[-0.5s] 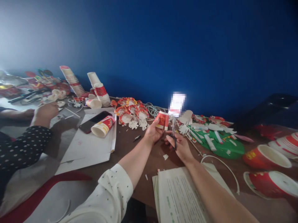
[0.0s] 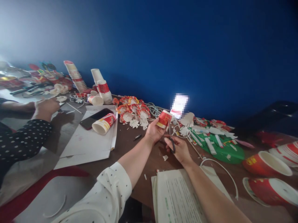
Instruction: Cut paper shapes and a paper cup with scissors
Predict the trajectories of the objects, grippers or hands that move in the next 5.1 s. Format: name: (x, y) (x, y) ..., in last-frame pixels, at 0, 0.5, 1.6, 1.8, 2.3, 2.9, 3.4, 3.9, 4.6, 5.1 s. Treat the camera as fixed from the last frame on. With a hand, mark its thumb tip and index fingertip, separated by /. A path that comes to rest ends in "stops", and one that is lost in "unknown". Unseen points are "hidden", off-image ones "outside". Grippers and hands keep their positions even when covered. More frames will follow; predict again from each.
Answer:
red paper cup with yellow band: (164, 120) (166, 120) (175, 122) (176, 123) (175, 127) (176, 127) (164, 115) (167, 116) (170, 119) (166, 116)
black-handled scissors: (170, 137) (172, 137) (187, 133) (187, 133) (190, 132) (191, 132) (173, 133) (170, 137) stops
left hand: (159, 118)/(164, 116) (161, 118)/(165, 119) (175, 128)/(176, 126) (169, 123)/(170, 125) (169, 125)/(167, 127) (169, 125)/(168, 126) (161, 121)/(161, 121) (164, 121)/(163, 124) (168, 123)/(166, 128) (163, 122)/(165, 124)
right hand: (165, 138)/(164, 137) (166, 137)/(165, 136) (179, 131)/(182, 127) (179, 132)/(181, 127) (181, 131)/(182, 125) (183, 131)/(183, 125) (170, 134)/(170, 134) (164, 139)/(165, 137) stops

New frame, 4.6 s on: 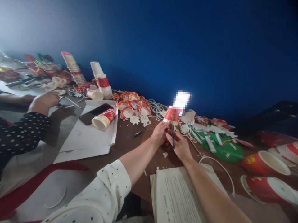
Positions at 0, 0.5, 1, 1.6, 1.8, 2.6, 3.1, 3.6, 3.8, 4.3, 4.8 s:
red paper cup with yellow band: (172, 116) (168, 113) (163, 111) (165, 113) (167, 113) (175, 117) (175, 118) (175, 118) (174, 118) (172, 118) (175, 121)
left hand: (170, 120)/(167, 125) (164, 119)/(166, 121) (156, 118)/(157, 117) (159, 118)/(160, 117) (161, 118)/(162, 119) (173, 122)/(170, 127) (173, 122)/(169, 128) (173, 123)/(169, 127) (174, 122)/(169, 127) (168, 121)/(170, 131) (174, 123)/(173, 131)

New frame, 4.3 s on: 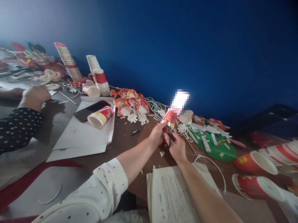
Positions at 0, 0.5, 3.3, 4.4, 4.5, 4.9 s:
right hand: (164, 134)/(164, 134) (168, 132)/(167, 132) (171, 131)/(170, 132) (164, 135)/(165, 135) stops

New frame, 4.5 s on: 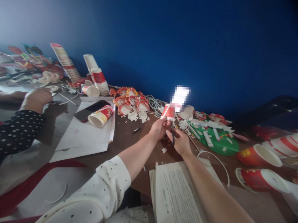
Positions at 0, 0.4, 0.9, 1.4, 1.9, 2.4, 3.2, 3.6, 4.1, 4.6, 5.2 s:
red paper cup with yellow band: (168, 112) (169, 112) (162, 109) (176, 126) (181, 130) (179, 126) (165, 118) (161, 116) (162, 116) (163, 118) (165, 118)
black-handled scissors: (173, 129) (172, 130) (173, 130) (197, 123) (196, 126) (196, 127) (180, 127) (175, 133) (175, 134) (176, 130) (180, 127)
left hand: (166, 116)/(166, 119) (166, 117)/(166, 119) (159, 115)/(157, 113) (168, 123)/(165, 121) (176, 121)/(178, 124) (182, 130)/(179, 127) (164, 114)/(165, 114) (159, 112)/(161, 112) (159, 111)/(161, 112) (162, 112)/(163, 113) (164, 112)/(166, 113)
right hand: (166, 132)/(167, 132) (166, 132)/(167, 132) (167, 131)/(168, 131) (191, 122)/(191, 117) (189, 122)/(189, 122) (190, 122)/(190, 122) (177, 127)/(174, 128) (170, 135)/(167, 133) (169, 136)/(166, 134) (173, 132)/(169, 131) (181, 128)/(176, 131)

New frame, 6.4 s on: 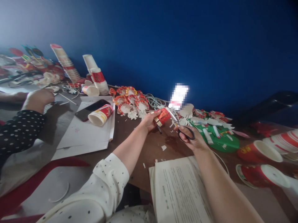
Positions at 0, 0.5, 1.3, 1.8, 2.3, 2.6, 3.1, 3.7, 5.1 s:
left hand: (161, 111)/(163, 112) (162, 113)/(162, 113) (163, 113)/(162, 113) (165, 114)/(163, 114) (168, 114)/(165, 114) (168, 114)/(165, 113) (170, 117)/(168, 115) (170, 117)/(168, 114) (168, 115)/(167, 114)
right hand: (179, 126)/(176, 131) (172, 130)/(174, 135) (172, 130)/(172, 132) (172, 131)/(172, 132) (171, 128)/(174, 134) stops

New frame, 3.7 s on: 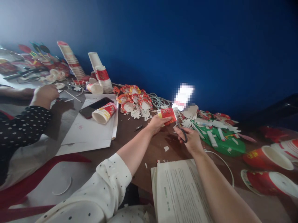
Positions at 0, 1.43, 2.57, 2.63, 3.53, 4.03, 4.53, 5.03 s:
left hand: (174, 117)/(172, 114) (172, 116)/(171, 114) (175, 120)/(173, 119) stops

